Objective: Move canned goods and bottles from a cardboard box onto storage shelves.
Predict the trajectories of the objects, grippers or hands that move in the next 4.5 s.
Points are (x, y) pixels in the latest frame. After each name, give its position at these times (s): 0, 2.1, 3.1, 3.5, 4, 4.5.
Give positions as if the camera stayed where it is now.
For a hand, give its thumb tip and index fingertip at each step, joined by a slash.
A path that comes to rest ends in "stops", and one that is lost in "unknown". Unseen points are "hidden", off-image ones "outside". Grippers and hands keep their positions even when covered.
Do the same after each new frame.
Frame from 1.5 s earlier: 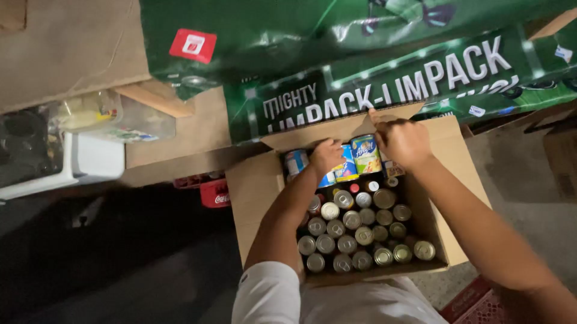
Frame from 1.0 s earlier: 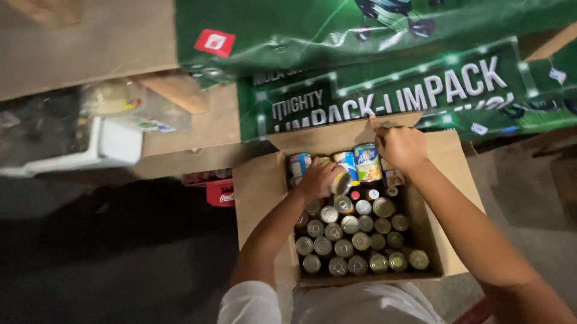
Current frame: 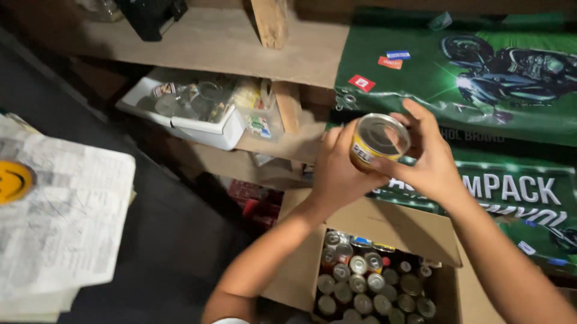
yellow relish can: (378, 144) (315, 36) stops
cardboard box flap: (392, 227) (392, 227) (400, 209) (398, 203) (404, 201) (405, 197)
left hand: (387, 171)/(363, 120) (307, 230)/(302, 227) (347, 211)/(349, 214) (346, 193)/(345, 201) (349, 192)/(347, 199) (352, 187)/(351, 194)
right hand: (378, 164)/(407, 103) (324, 39)/outside (423, 274)/(422, 268) (408, 257)/(419, 259) (392, 242)/(422, 244) (394, 247)/(423, 242)

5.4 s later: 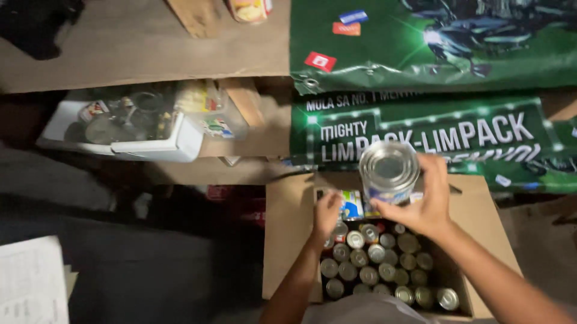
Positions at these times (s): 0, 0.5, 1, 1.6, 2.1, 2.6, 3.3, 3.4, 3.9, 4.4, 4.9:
green and blue Angel condensed milk can: (389, 176) (284, 9) outside outside (228, 35) stops
blue and yellow Angel evaporated milk can: (375, 196) (375, 196) (375, 196) (375, 196) (375, 196) (375, 196) (375, 196) (375, 196) (371, 201) (377, 198) (392, 210)
cardboard box flap: (383, 181) (383, 181) (383, 181) (383, 181) (383, 181) (383, 181) (383, 168) (385, 166) (392, 160) (396, 161) (387, 168)
left hand: (340, 197)/(341, 195) (304, 138)/(279, 121) (265, 32)/(218, 4) (256, 28)/(217, 6) (276, 100)/(250, 84) (323, 191)/(309, 180) (325, 174)/(318, 165) (325, 167)/(316, 159) (326, 161)/(320, 159) (329, 161)/(324, 161) (327, 162)/(321, 153)
right hand: (376, 198)/(412, 155) (265, 39)/outside outside (226, 10)/outside (336, 102)/(349, 80) (408, 212)/(410, 205) (397, 236)/(397, 231) (391, 228)/(393, 227) (367, 218)/(386, 216) (372, 213)/(377, 214) (397, 223)/(410, 210)

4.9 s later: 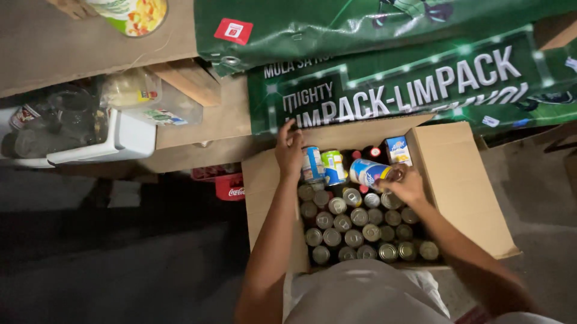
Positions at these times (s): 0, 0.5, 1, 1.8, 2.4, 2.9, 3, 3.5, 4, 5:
blue and yellow Angel evaporated milk can: (371, 174) (370, 164) (311, 161) outside outside outside stops
cardboard box flap: (359, 133) (353, 166) (353, 166) (353, 166) (353, 166) (353, 166) (353, 166) (353, 166) (357, 140) (362, 120)
left hand: (300, 131)/(293, 121) (349, 177)/(336, 147) (351, 172)/(310, 129) (297, 151)/(263, 128) (283, 178)/(271, 168) (304, 180)/(291, 174) (309, 182)/(294, 174) (316, 187)/(305, 173) (291, 141)/(293, 144) (299, 133)/(300, 138)
right hand: (378, 184)/(392, 169) (377, 171)/(389, 130) (319, 162)/(327, 73) outside outside outside outside (413, 150)/(414, 140) (396, 188)/(391, 185) (315, 177)/(331, 168)

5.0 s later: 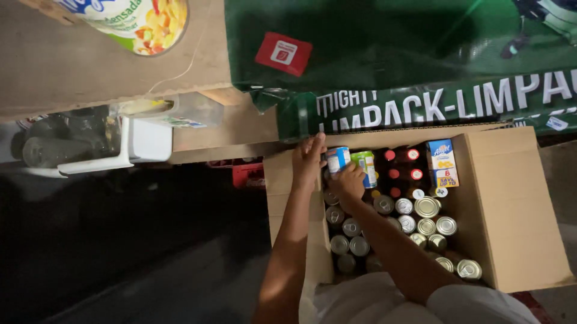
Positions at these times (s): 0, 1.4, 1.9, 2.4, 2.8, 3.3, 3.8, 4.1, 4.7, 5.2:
blue and yellow Angel evaporated milk can: (338, 162) (384, 200) (363, 226) (333, 224) outside outside outside (197, 33) stops
cardboard box flap: (397, 138) (398, 191) (398, 191) (398, 191) (398, 191) (398, 191) (398, 191) (398, 191) (398, 191) (404, 166)
left hand: (320, 136)/(321, 138) (362, 198)/(371, 179) (373, 239)/(379, 186) (345, 221)/(322, 117) (291, 175)/(290, 153) (286, 175)/(287, 166) (295, 177)/(296, 170) (311, 180)/(313, 177) (333, 187)/(315, 170) (314, 163)/(307, 150)
right hand: (333, 175)/(351, 166) (431, 186)/(397, 187) (402, 201)/(382, 170) (342, 202)/(340, 97) outside outside outside outside (478, 182)/(479, 168) (433, 207)/(429, 199)

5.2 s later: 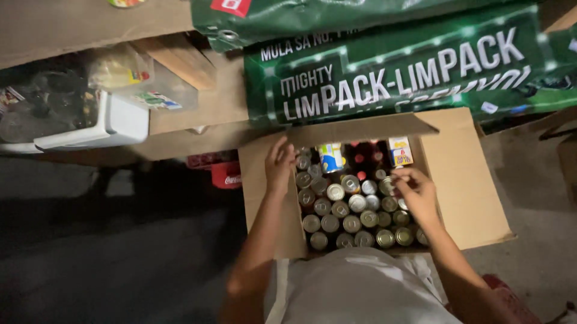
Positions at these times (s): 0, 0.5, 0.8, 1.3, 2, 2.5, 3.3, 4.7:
green and blue Angel condensed milk can: (332, 157) (332, 157) (333, 163) (334, 158) (348, 185) (339, 181) (300, 84) outside
cardboard box flap: (361, 129) (356, 116) (360, 108) (359, 105) (345, 160) stops
left hand: (290, 148)/(284, 139) (286, 130)/(281, 131) (289, 128)/(283, 130) (290, 125)/(286, 127) (291, 149)/(290, 150) (297, 159)/(329, 152) (259, 106)/(311, 81) (276, 180)/(281, 172)
right hand: (397, 179)/(393, 173) (344, 175)/(348, 171) (330, 177)/(349, 162) (331, 171)/(339, 167) (360, 176)/(359, 169) (339, 166)/(349, 153) (301, 71)/outside outside

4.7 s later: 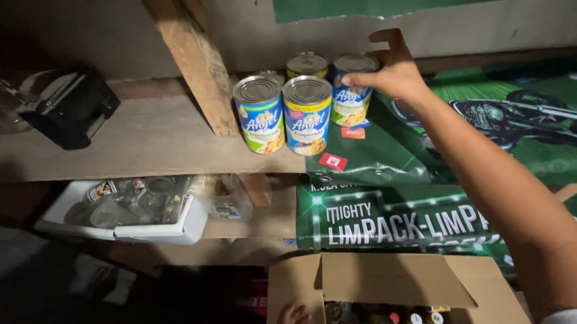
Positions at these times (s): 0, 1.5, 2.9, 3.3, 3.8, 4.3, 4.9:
green and blue Angel condensed milk can: (352, 90) hidden hidden hidden hidden hidden (349, 124)
small blue and white Angel carton: (423, 282) (423, 282) (421, 286) (425, 307) outside (442, 306) (414, 176)
cardboard box flap: (392, 280) (422, 252) (422, 237) (411, 242) (402, 251) (396, 260) (385, 263)
left hand: (293, 307)/(297, 298) (333, 260)/(330, 254) (342, 242)/(340, 238) (337, 241)/(337, 237) (337, 239)/(336, 237) (336, 235)/(335, 232) (338, 235)/(339, 232)
right hand: (349, 81)/(373, 36) outside/(425, 323) (406, 277)/(404, 269) (411, 302)/(409, 287) outside/(414, 308) (434, 304)/(433, 278) (411, 175)/(428, 141)

